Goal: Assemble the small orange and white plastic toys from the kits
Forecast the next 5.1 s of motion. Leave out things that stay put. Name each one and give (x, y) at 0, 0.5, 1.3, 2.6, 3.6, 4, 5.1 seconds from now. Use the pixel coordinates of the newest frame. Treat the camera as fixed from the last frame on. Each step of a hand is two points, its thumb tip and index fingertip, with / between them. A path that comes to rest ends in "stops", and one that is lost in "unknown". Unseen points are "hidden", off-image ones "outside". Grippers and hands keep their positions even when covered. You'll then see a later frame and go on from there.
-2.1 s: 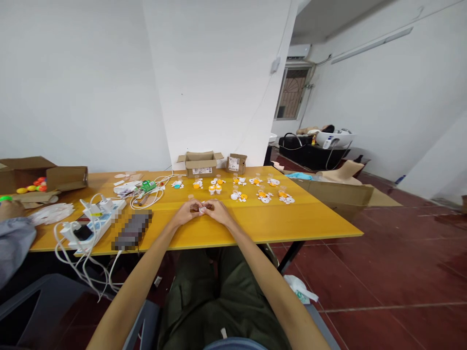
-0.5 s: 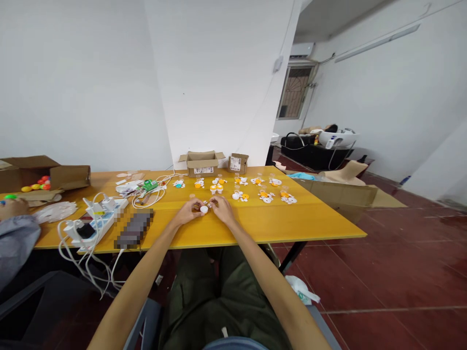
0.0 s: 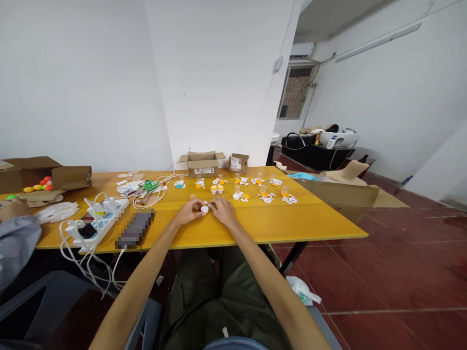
left hand: (206, 213)/(204, 208) (188, 201)/(190, 198) (193, 205)/(192, 207) (204, 202)/(202, 202) stops

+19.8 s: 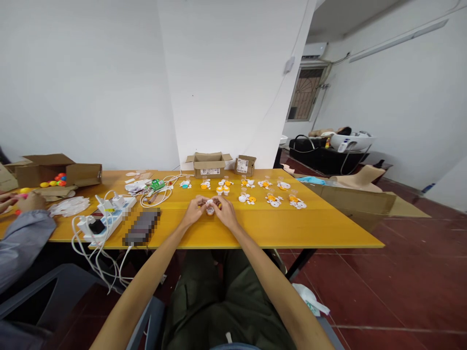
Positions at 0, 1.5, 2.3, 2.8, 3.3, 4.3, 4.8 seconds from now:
left hand: (212, 204)/(211, 205) (209, 203)/(210, 205) (209, 203)/(210, 202) (213, 213)/(212, 207) stops

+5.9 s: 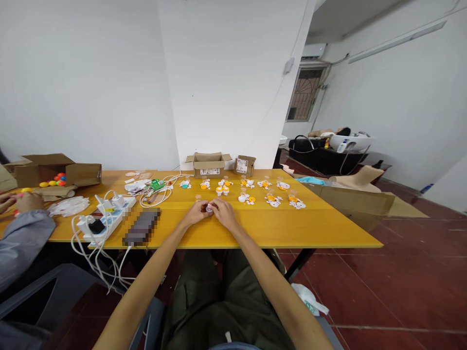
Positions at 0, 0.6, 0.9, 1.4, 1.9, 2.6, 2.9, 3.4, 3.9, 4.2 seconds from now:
round white plastic toy body: (209, 209) (209, 209) (209, 209) (209, 208) (209, 207) (202, 197) (193, 195) (200, 202) (205, 204) (205, 204)
left hand: (213, 213)/(210, 211) (213, 212)/(210, 212) (214, 212)/(210, 211) (214, 212)/(210, 212) (213, 212)/(210, 211) (206, 202)/(202, 196) (197, 197)/(193, 193) (203, 207)/(200, 201) (209, 210)/(207, 203) (209, 209)/(208, 202)
right hand: (210, 207)/(206, 209) (210, 206)/(207, 208) (211, 206)/(206, 207) (210, 206)/(207, 208) (209, 205)/(207, 207) (209, 203)/(205, 200) (200, 204)/(194, 195) (208, 202)/(209, 201) (213, 201)/(213, 197) (213, 202)/(211, 195)

